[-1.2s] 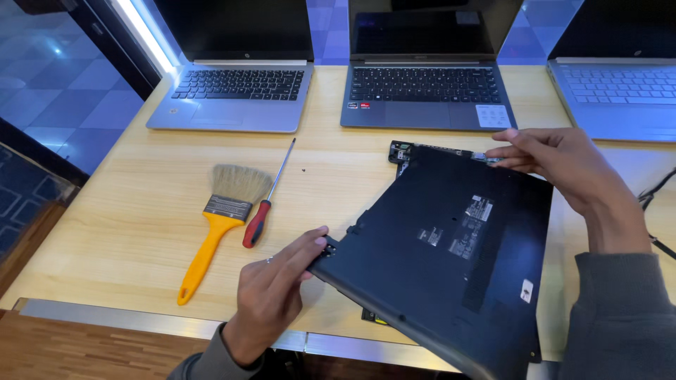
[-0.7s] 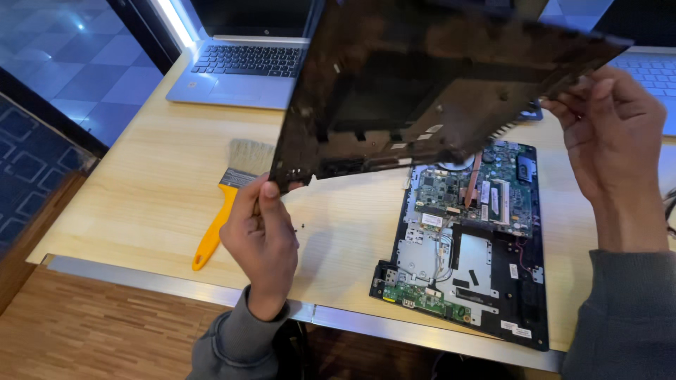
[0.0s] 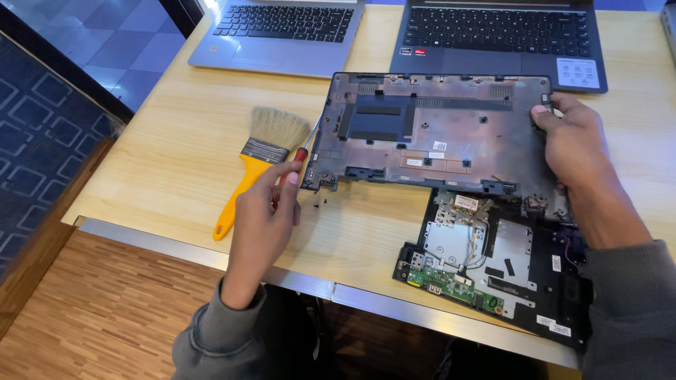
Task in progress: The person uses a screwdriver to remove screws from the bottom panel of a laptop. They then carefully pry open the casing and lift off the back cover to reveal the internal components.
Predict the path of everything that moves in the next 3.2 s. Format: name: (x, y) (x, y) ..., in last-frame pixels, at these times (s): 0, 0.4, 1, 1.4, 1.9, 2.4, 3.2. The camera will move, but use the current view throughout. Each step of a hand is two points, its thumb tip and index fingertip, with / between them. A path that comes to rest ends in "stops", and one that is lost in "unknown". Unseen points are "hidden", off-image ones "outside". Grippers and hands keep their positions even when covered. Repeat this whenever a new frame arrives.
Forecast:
black laptop bottom cover: (435, 135) (440, 131) (470, 102) (480, 97) (357, 61) (566, 133) (282, 93)
left hand: (293, 177)/(300, 173) (278, 198)/(284, 165) (303, 212)/(307, 198) (330, 153)/(330, 132) (323, 178)/(268, 177) (350, 179)/(422, 160) (194, 113)/(205, 111)
right hand: (536, 108)/(527, 97) (544, 102)/(535, 91) (587, 86)/(579, 73) (617, 66)/(613, 49) outside outside/(671, 25) (577, 78)/(568, 38)

